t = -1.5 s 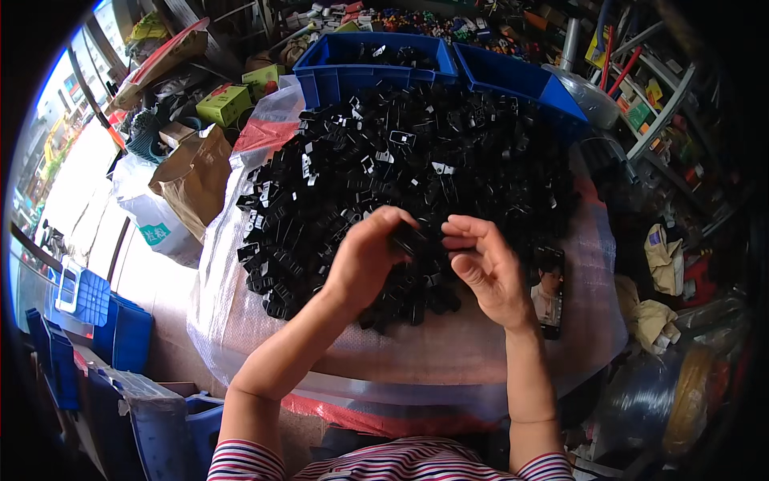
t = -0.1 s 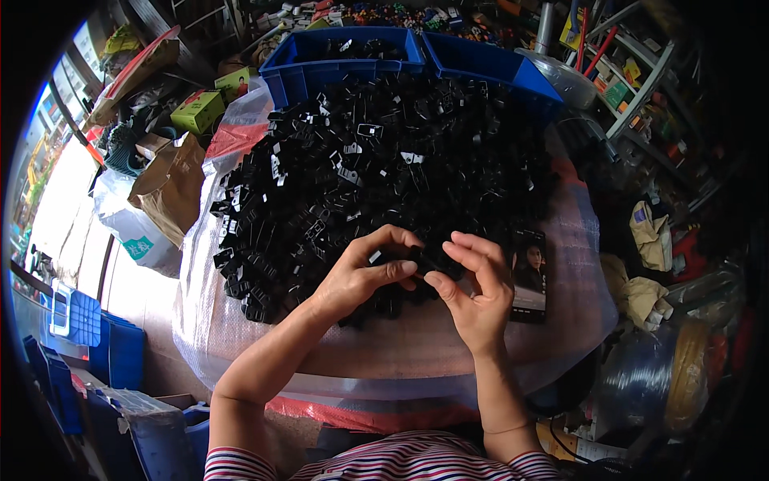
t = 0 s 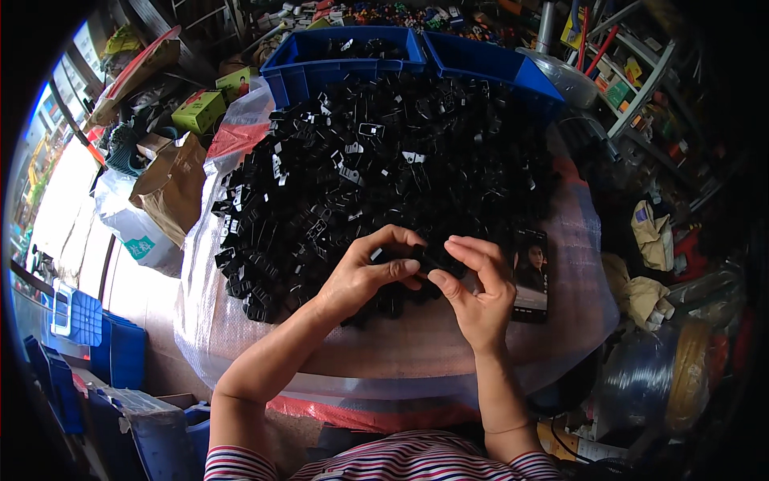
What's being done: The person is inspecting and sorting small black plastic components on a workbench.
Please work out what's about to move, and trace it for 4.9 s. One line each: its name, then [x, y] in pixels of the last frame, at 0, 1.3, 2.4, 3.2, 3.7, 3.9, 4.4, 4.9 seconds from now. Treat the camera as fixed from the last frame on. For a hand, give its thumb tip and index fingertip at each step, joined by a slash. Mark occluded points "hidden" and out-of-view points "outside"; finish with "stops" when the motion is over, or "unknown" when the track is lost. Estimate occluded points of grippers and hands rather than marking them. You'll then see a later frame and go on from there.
black plastic clip: [421, 259] [285, 210] hidden hidden hidden hidden hidden hidden
black plastic clip: hidden [300, 190] [424, 270] [426, 263] [424, 269] [423, 266] [315, 46] hidden
left hand: [417, 267]/[420, 248] [280, 171]/[293, 179] [419, 270]/[429, 255] [434, 277]/[431, 257] [431, 275]/[429, 257] [429, 268]/[427, 251] [299, 12]/[312, 24] [300, 182]/[297, 161]
right hand: [431, 276]/[450, 244] [504, 247]/[508, 223] [449, 288]/[467, 250] [448, 279]/[451, 248] [432, 290]/[434, 252] [437, 285]/[440, 252] [439, 296]/[441, 279] [479, 273]/[478, 263]

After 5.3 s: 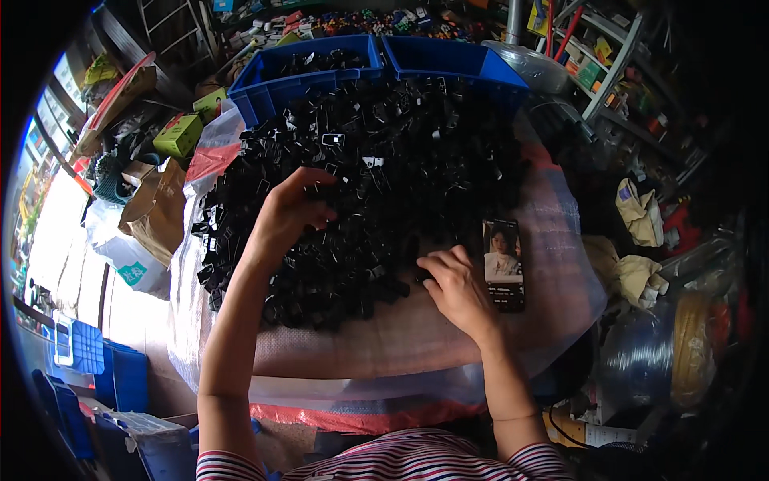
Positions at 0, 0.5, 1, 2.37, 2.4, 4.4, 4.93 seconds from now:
black plastic clip: [324, 192] [370, 237] [388, 266] hidden hidden hidden hidden
small black plastic cap: [423, 273] [428, 271] [408, 268] hidden hidden hidden hidden
black plastic clip: hidden hidden hidden hidden hidden [393, 264] [378, 261]
left hand: [322, 209]/[332, 181] [367, 253]/[373, 227] [392, 281]/[403, 250] [307, 187]/[318, 176] [306, 187]/[317, 178] [392, 281]/[397, 255] [388, 264]/[391, 248]
right hand: [431, 280]/[422, 260] [428, 277]/[428, 259] [397, 281]/[402, 253] [448, 256]/[454, 244] [458, 252]/[464, 244] [402, 281]/[412, 261] [398, 273]/[405, 249]

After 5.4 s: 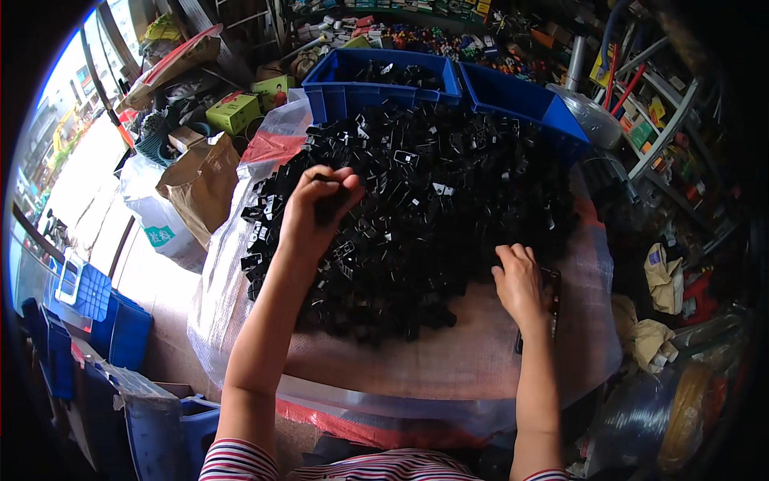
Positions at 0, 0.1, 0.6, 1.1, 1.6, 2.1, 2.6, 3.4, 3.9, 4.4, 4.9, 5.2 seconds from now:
black plastic clip: hidden hidden [420, 231] [440, 296] [447, 298] [448, 292] [448, 290] hidden hidden hidden hidden hidden
small black plastic cap: hidden hidden [473, 287] [464, 299] [482, 300] [464, 297] hidden hidden hidden hidden hidden hidden
black plastic clip: hidden hidden hidden hidden hidden hidden hidden hidden [367, 154] [429, 261] [441, 297] [446, 297]
left hand: [340, 180]/[343, 167] [343, 169]/[344, 156] [411, 237]/[418, 222] [447, 317]/[462, 285] [453, 315]/[466, 290] [451, 307]/[459, 277] [451, 306]/[461, 273] [373, 28]/[374, 36] [360, 156]/[371, 150] [423, 267]/[435, 247] [440, 311]/[455, 288] [445, 303]/[458, 288]
right hand: [504, 266]/[507, 249] [493, 277]/[496, 255] [459, 305]/[474, 278] [447, 310]/[464, 286] [463, 312]/[484, 278] [458, 313]/[471, 277] [451, 311]/[471, 274] [476, 305]/[484, 277] [481, 301]/[482, 282] [466, 325]/[465, 298] [453, 308]/[458, 289] [456, 309]/[461, 290]

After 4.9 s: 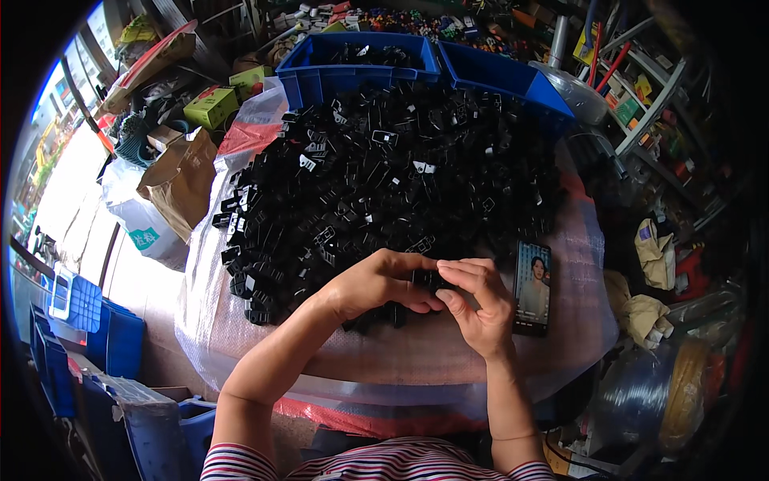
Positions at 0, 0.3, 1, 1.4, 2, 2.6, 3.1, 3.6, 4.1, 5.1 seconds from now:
black plastic clip: [427, 279] [432, 278] [409, 268] hidden hidden hidden hidden hidden hidden hidden
black plastic clip: hidden hidden hidden hidden [413, 259] [427, 279] [433, 280] [432, 274] [413, 266] hidden
small black plastic cap: hidden hidden hidden hidden [474, 275] [447, 280] [461, 281] [448, 278] hidden hidden
left hand: [427, 294]/[441, 269] [431, 285]/[445, 269] [412, 238]/[414, 241] [292, 164]/[280, 155] [411, 273]/[416, 242] [439, 292]/[444, 278] [439, 293]/[442, 269] [440, 286]/[443, 266] [416, 253]/[419, 251] [388, 218]/[389, 213]
right hand: [440, 290]/[444, 270] [444, 291]/[447, 271] [416, 280]/[428, 253] [490, 259]/[500, 249] [464, 295]/[473, 272] [445, 292]/[459, 275] [455, 292]/[465, 272] [447, 292]/[454, 274] [430, 277]/[432, 253] [447, 270]/[448, 251]

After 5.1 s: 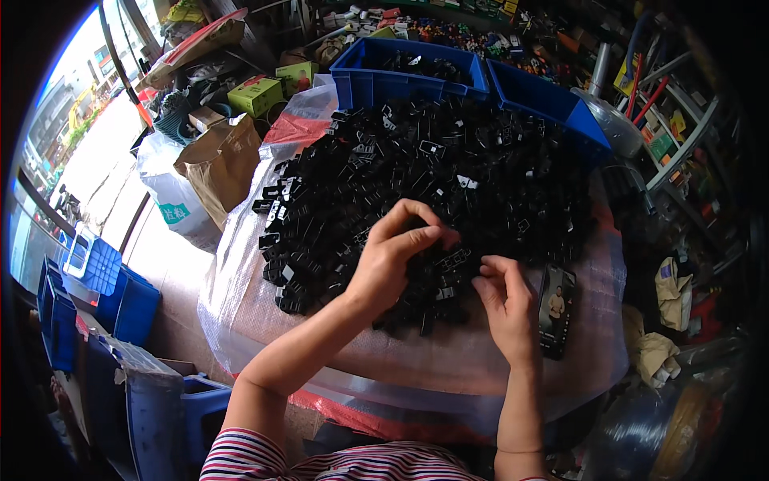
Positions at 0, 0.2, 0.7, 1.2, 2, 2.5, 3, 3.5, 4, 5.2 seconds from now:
black plastic clip: hidden [385, 173] [446, 242] [466, 270] [458, 268] [389, 25] hidden hidden hidden hidden
black plastic clip: hidden hidden hidden hidden hidden hidden [416, 135] [473, 275] [464, 280] hidden
left hand: [431, 225]/[432, 221] [384, 185]/[377, 182] [448, 247]/[456, 219] [462, 290]/[468, 261] [452, 267]/[454, 256] [384, 14]/[372, 2] [416, 149]/[415, 140] [458, 278]/[477, 269] [469, 284]/[477, 271] [407, 162]/[398, 156]
right hand: [479, 283]/[482, 265] [489, 295]/[488, 282] [501, 293]/[503, 281] [477, 291]/[488, 271] [453, 280]/[463, 255] [477, 275]/[483, 267] [493, 276]/[499, 256] [480, 290]/[490, 267] [470, 297]/[476, 277] outside/[637, 444]

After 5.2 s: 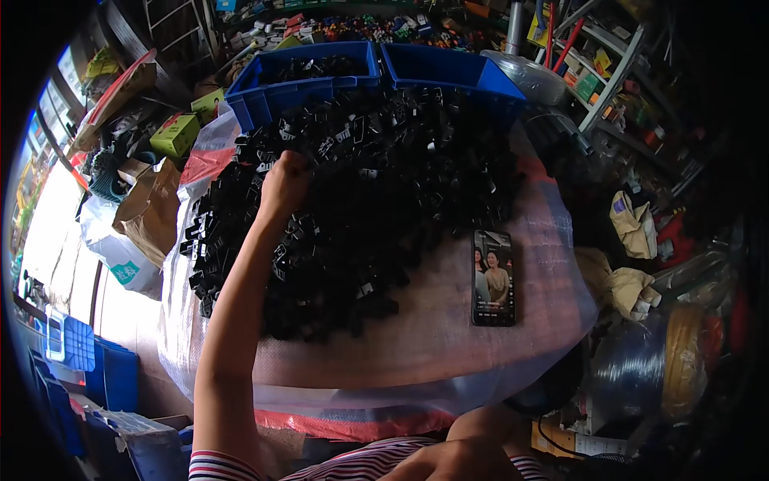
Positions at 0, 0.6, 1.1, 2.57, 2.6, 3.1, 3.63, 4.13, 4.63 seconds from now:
black plastic clip: hidden hidden hidden [369, 252] [369, 252] [384, 261] [372, 265] hidden hidden
left hand: [309, 170]/[301, 166] [314, 180]/[308, 168] [329, 188]/[334, 170] [363, 229]/[373, 237] [366, 230]/[376, 240] [375, 243]/[390, 243] [361, 237]/[371, 240] [309, 212]/[312, 200] [359, 247]/[373, 224]
right hand: outside/[531, 463] outside/[543, 437] outside [401, 282]/[410, 276] [403, 284]/[409, 275] [398, 278]/[399, 261] [387, 282]/[401, 244] [411, 290]/[414, 274] [411, 278]/[417, 251]

